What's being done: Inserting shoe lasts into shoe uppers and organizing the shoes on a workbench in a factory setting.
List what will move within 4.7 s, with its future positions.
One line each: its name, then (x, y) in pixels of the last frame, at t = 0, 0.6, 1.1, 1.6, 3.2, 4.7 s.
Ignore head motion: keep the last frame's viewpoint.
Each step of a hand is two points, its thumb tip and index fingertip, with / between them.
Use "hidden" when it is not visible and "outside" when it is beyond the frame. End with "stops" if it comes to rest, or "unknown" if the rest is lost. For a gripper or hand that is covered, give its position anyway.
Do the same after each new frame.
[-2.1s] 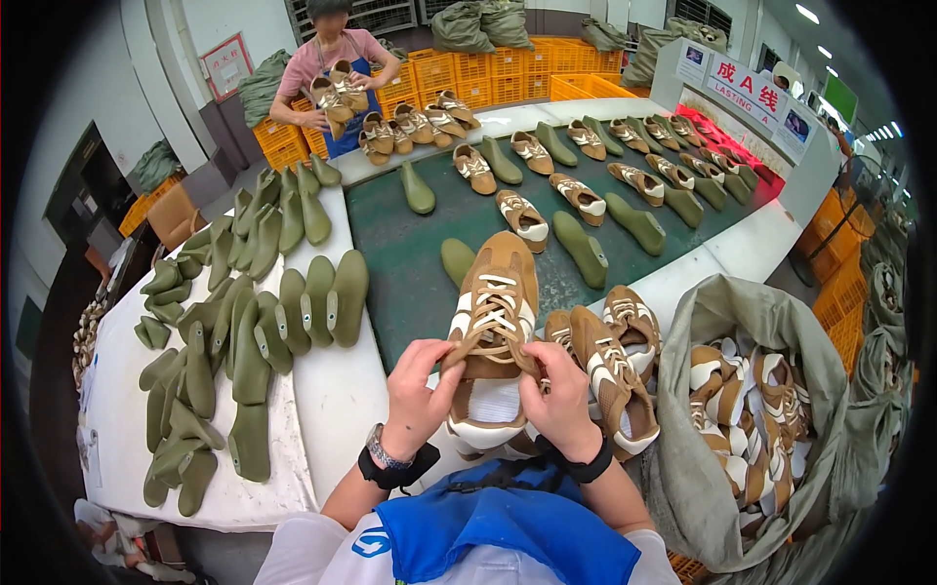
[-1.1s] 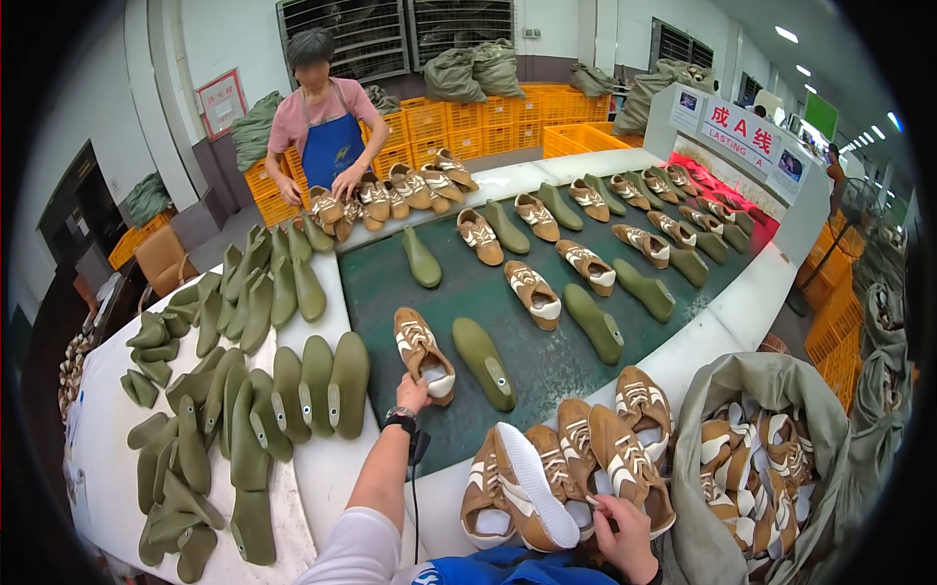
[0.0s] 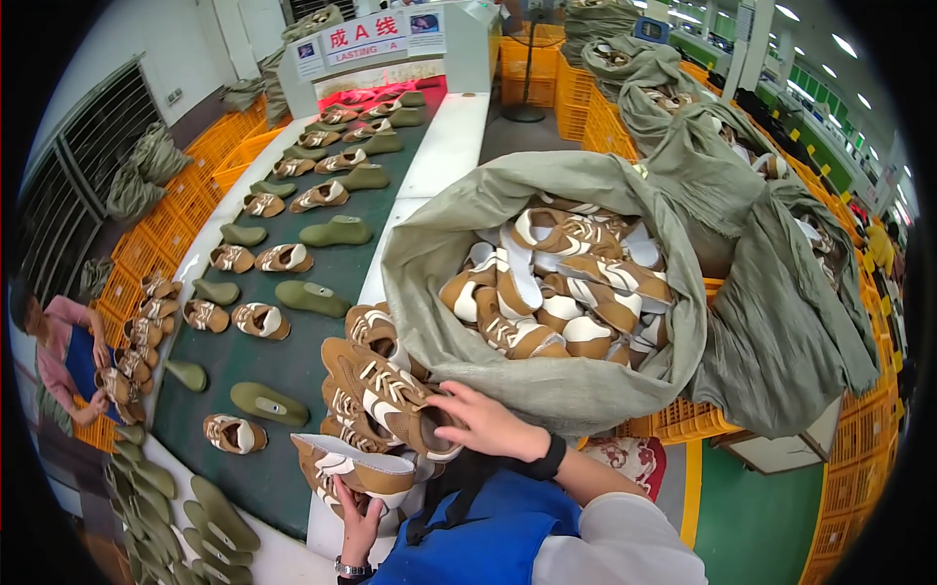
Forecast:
brown and white sneaker upper: hidden hidden hidden (510, 285) (268, 577) (271, 554)
brown and white sneaker upper: (389, 395) (394, 390) (347, 367) (360, 373) stops
left hand: (382, 505)/(339, 474) (382, 505)/(338, 477) (382, 514)/(341, 486) (384, 513)/(356, 485) outside/(283, 578) (299, 581)/(282, 579)
right hand: (442, 432)/(434, 399) (458, 453)/(452, 444) (406, 404)/(384, 398) (502, 292)/(516, 267) (305, 582)/(271, 577) (315, 563)/(312, 569)

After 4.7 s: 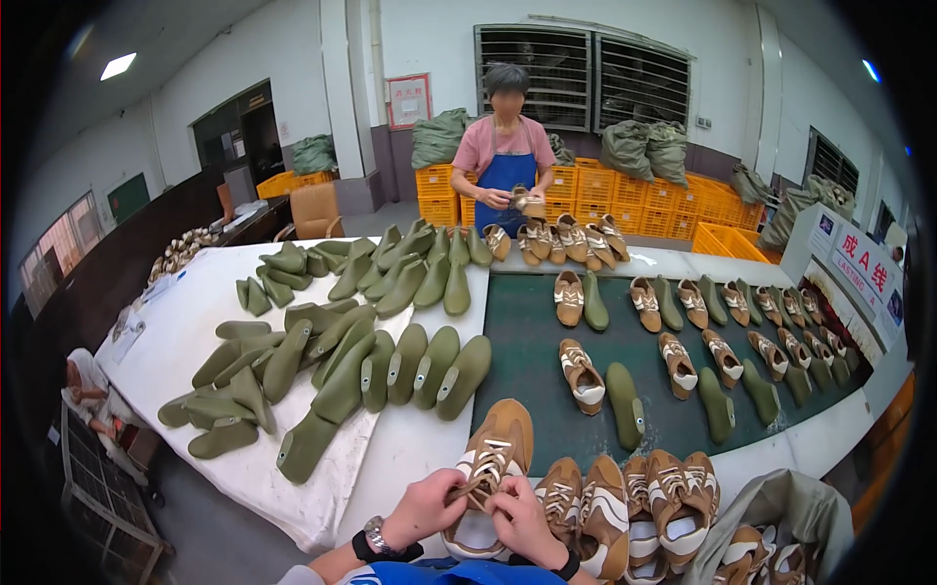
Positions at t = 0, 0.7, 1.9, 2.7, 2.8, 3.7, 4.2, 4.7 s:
brown and white sneaker upper: (490, 471) (485, 468) (495, 475) (419, 481) (412, 480) (400, 470) stops
green plastic shoe last: (464, 376) (464, 376) (464, 376) (464, 376) (464, 376) (465, 375) (535, 397) (542, 406)
left hand: (465, 498)/(462, 481) (459, 495)/(474, 484) (471, 499)/(481, 480) (400, 483)/(408, 467) (393, 477)/(400, 462) (384, 488)/(391, 470) stops
right hand: (493, 515)/(488, 514) (474, 511)/(480, 496) (509, 502)/(516, 486) (447, 548)/(448, 517) (449, 542)/(449, 510) (450, 393)/(461, 376) (538, 424)/(539, 408) (545, 436)/(545, 419)

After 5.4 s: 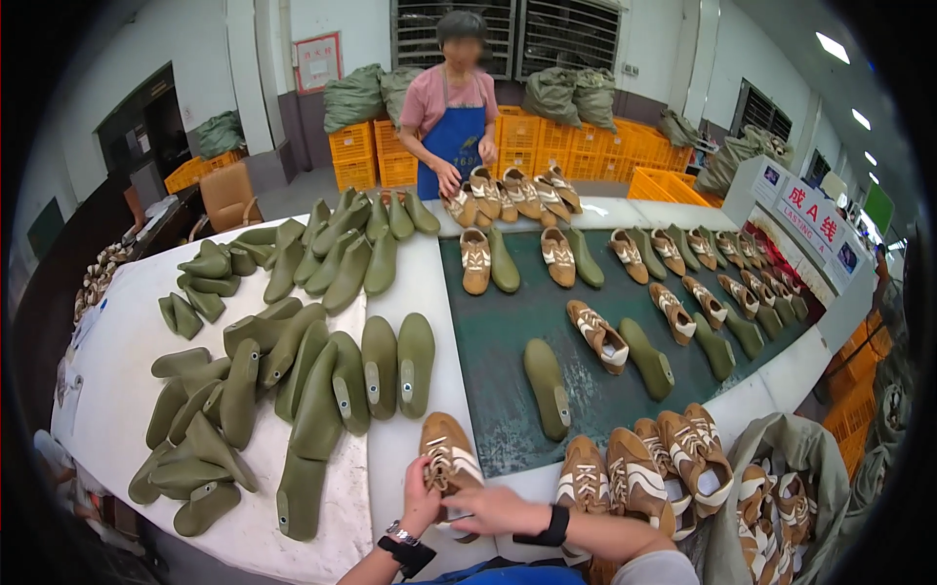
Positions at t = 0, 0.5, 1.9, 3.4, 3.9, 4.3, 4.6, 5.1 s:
brown and white sneaker upper: (452, 468) (491, 427) (515, 336) stops
green plastic shoe last: (414, 364) (414, 364) (416, 360) (486, 480) stops
green plastic shoe last: (318, 404) (318, 404) (318, 404) (332, 400) (331, 448) (354, 489) stops
green plastic shoe last: (300, 494) (300, 494) (300, 494) (300, 494) (300, 494) (299, 477) (320, 498) (319, 505)
left hand: (435, 481)/(429, 458) (440, 461)/(426, 437) (432, 464)/(421, 445) (342, 446)/(321, 401) (339, 464)/(337, 458) (305, 485)/(282, 459) (327, 513)/(303, 486) (313, 413)/(287, 393)
right hand: (456, 520)/(446, 504) (510, 447)/(521, 432) (402, 381)/(410, 353) (472, 514)/(482, 477) (473, 512)/(482, 476) (472, 509)/(480, 473) (474, 514)/(485, 477) (472, 520)/(485, 481)

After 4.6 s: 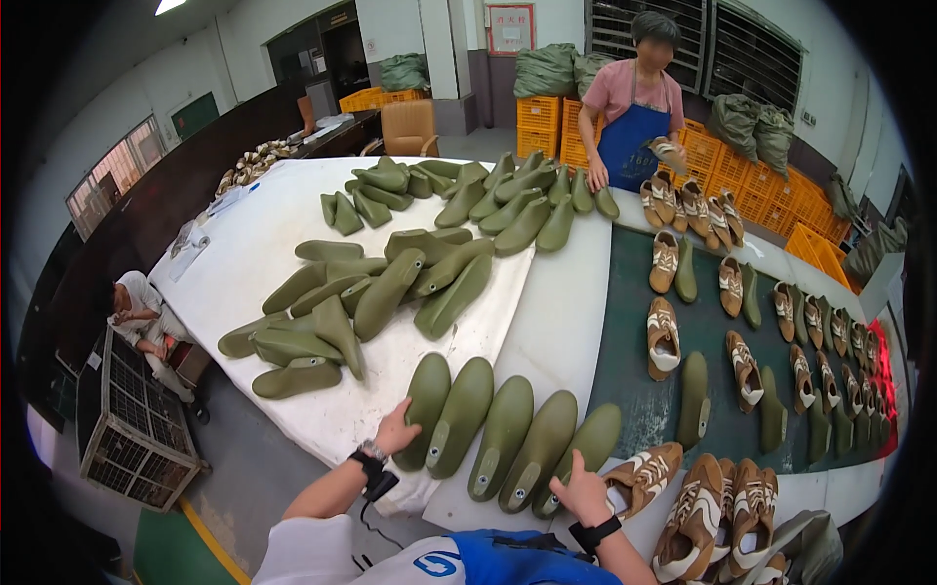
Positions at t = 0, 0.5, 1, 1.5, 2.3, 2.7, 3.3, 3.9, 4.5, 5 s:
green plastic shoe last: (454, 295) (454, 287) (471, 298) (526, 316) (564, 310) stops
green plastic shoe last: (452, 266) (452, 266) (452, 266) (452, 266) (494, 294) (525, 322) (548, 334) stops
green plastic shoe last: (388, 294) (388, 294) (388, 294) (388, 294) (388, 294) (388, 294) (405, 308) (469, 294) (509, 319) (509, 319)
green plastic shoe last: hidden (387, 290) (387, 290) (387, 290) (387, 290) (387, 290) (387, 290) (387, 290) (391, 291) (428, 307)
left hand: (416, 427)/(405, 395) (446, 335)/(427, 310) (466, 329)/(456, 302) (515, 333)/(510, 306) (485, 307)/(473, 300) (535, 344)/(521, 314) (447, 320)/(442, 281) (445, 281)/(419, 285) (369, 302)/(363, 289) (419, 325)/(402, 325)

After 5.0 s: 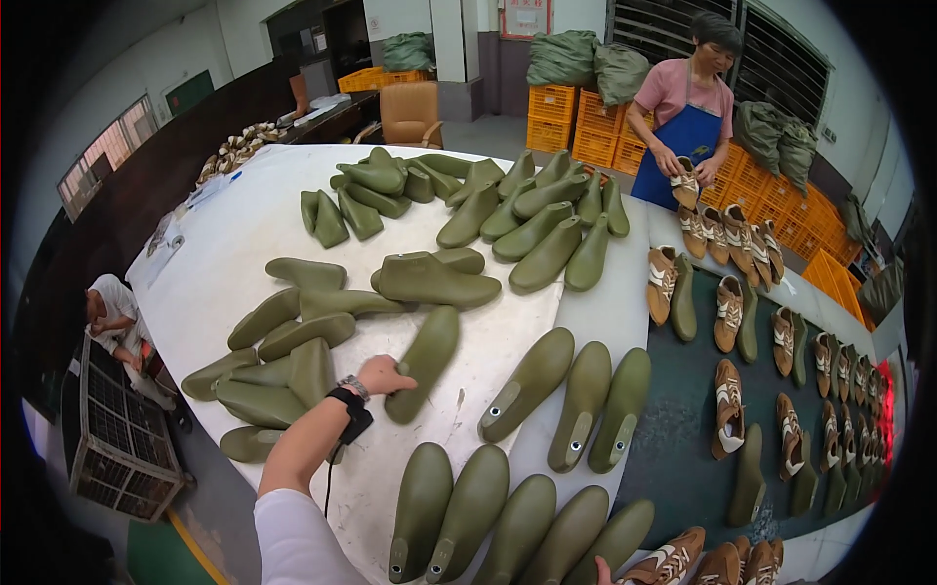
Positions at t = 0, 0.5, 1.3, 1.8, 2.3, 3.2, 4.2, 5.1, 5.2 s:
brown and white sneaker upper: (662, 560) (662, 560) (662, 560) (662, 560) (662, 560) (716, 476) (680, 395) stops
green plastic shoe last: (612, 543) (622, 543) (606, 553) (607, 544) (600, 562) (601, 559) (601, 559) (600, 548) (595, 554)
green plastic shoe last: (515, 529) (515, 529) (515, 529) (515, 529) (515, 529) (514, 536) (526, 536) (533, 569) (530, 573)
green plastic shoe last: (621, 409) (621, 409) (652, 424) (687, 451) (704, 497) hidden (691, 463) (701, 481) (701, 481)
green plastic shoe last: (423, 363) (480, 388) stops
green plastic shoe last: (436, 282) (439, 296) (445, 376) stops
left hand: (412, 387)/(390, 381) (406, 297)/(398, 269) (619, 445)/(628, 397) (683, 478)/(684, 455) (653, 533)/(676, 503) outside/(517, 575) outside/(513, 575) (546, 579)/(554, 548) (541, 582)/(549, 550)
right hand: outside/(602, 556) outside/(606, 566) outside/(593, 560) outside/(586, 559) outside/(609, 576) (695, 578)/(708, 565) (682, 479)/(691, 469) (559, 566)/(569, 542) (554, 572)/(565, 548)

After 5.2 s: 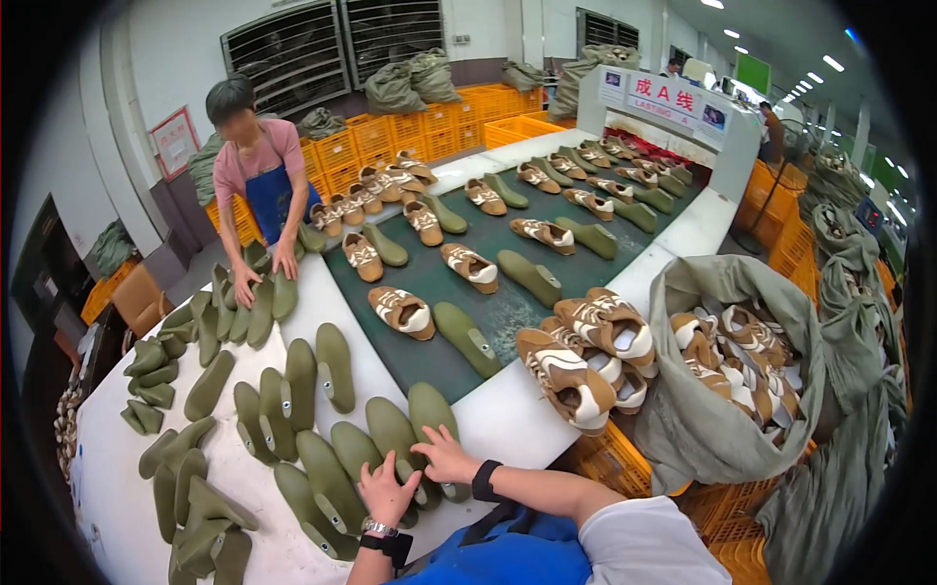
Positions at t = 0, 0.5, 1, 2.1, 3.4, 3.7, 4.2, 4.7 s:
brown and white sneaker upper: (564, 377) (564, 377) (580, 373) (607, 359) stops
brown and white sneaker upper: hidden hidden (758, 395) (699, 306) (603, 330) (535, 325) (369, 378) (483, 333)
brown and white sneaker upper: hidden hidden hidden hidden (727, 308) (725, 293) (508, 394) (551, 422)
green plastic shoe last: (438, 433) (458, 432) (458, 432) (458, 432) (458, 432) (458, 432) (458, 432) hidden
green plastic shoe last: (365, 465) (379, 473) (462, 441) (462, 441) (462, 441) (462, 441) hidden hidden
left hand: (418, 477)/(391, 453) (414, 494)/(384, 467) (602, 433)/(605, 395) (662, 375)/(652, 335) (593, 381)/(590, 356) (526, 372)/(521, 346) (385, 431)/(375, 417) (478, 386)/(469, 363)
right hand: (429, 467)/(413, 448) (555, 457)/(533, 437) (769, 393)/(774, 385) (708, 384)/(715, 372) (752, 341)/(755, 349) (730, 339)/(742, 347) (523, 443)/(528, 441) (737, 423)/(739, 396)

